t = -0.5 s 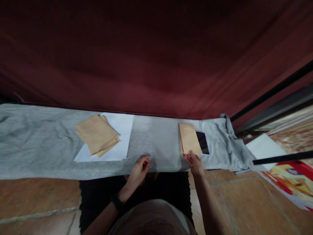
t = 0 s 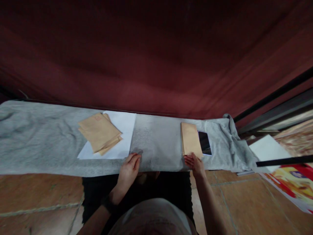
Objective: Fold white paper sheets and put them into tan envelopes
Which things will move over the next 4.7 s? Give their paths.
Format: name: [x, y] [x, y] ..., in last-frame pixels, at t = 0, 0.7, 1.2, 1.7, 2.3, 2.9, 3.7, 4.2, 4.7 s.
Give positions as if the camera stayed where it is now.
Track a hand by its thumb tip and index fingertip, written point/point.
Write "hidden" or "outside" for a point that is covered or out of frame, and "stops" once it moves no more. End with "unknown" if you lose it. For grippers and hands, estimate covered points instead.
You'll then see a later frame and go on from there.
white paper sheet: [120, 133] [120, 133] [119, 134] [143, 148] [152, 140] stops
left hand: [138, 160]/[142, 158] [124, 159]/[128, 155] [118, 153]/[120, 152] [159, 174]/[162, 169] [146, 163]/[147, 154] [151, 162]/[154, 151] [153, 163]/[154, 153] [150, 163]/[153, 154] [142, 165]/[151, 158]
right hand: [191, 152]/[188, 156] [185, 155]/[184, 157] [181, 156]/[180, 156] [157, 154]/[157, 154] [165, 147]/[165, 146] [152, 154]/[151, 145] [160, 157]/[161, 147] stops

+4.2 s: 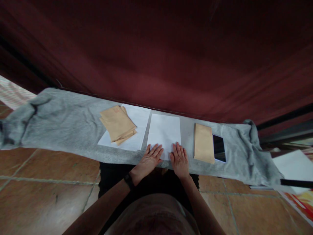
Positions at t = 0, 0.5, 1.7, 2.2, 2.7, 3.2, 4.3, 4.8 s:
left hand: [160, 159]/[164, 151] [152, 160]/[162, 154] [162, 164]/[163, 152] [163, 165]/[164, 152] [160, 160]/[158, 147] [157, 156]/[154, 144] [159, 151]/[163, 141] [160, 148]/[158, 138]
right hand: [172, 155]/[173, 145] [171, 155]/[173, 145] [163, 153]/[164, 143] [169, 155]/[170, 145] [173, 156]/[176, 146] [175, 157]/[179, 147] [162, 150]/[163, 142] [167, 148]/[169, 140]

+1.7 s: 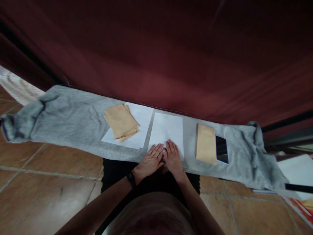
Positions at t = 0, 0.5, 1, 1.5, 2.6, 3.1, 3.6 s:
left hand: [163, 162]/[165, 151] [164, 164]/[165, 150] [161, 159]/[160, 145] [159, 155]/[156, 143] [161, 150]/[165, 140] [162, 147]/[160, 137] [161, 145]/[157, 135]
right hand: [164, 152]/[166, 142] [171, 154]/[172, 144] [175, 155]/[178, 146] [177, 156]/[181, 147] [164, 149]/[165, 141] [169, 147]/[171, 139] [173, 147]/[178, 139]

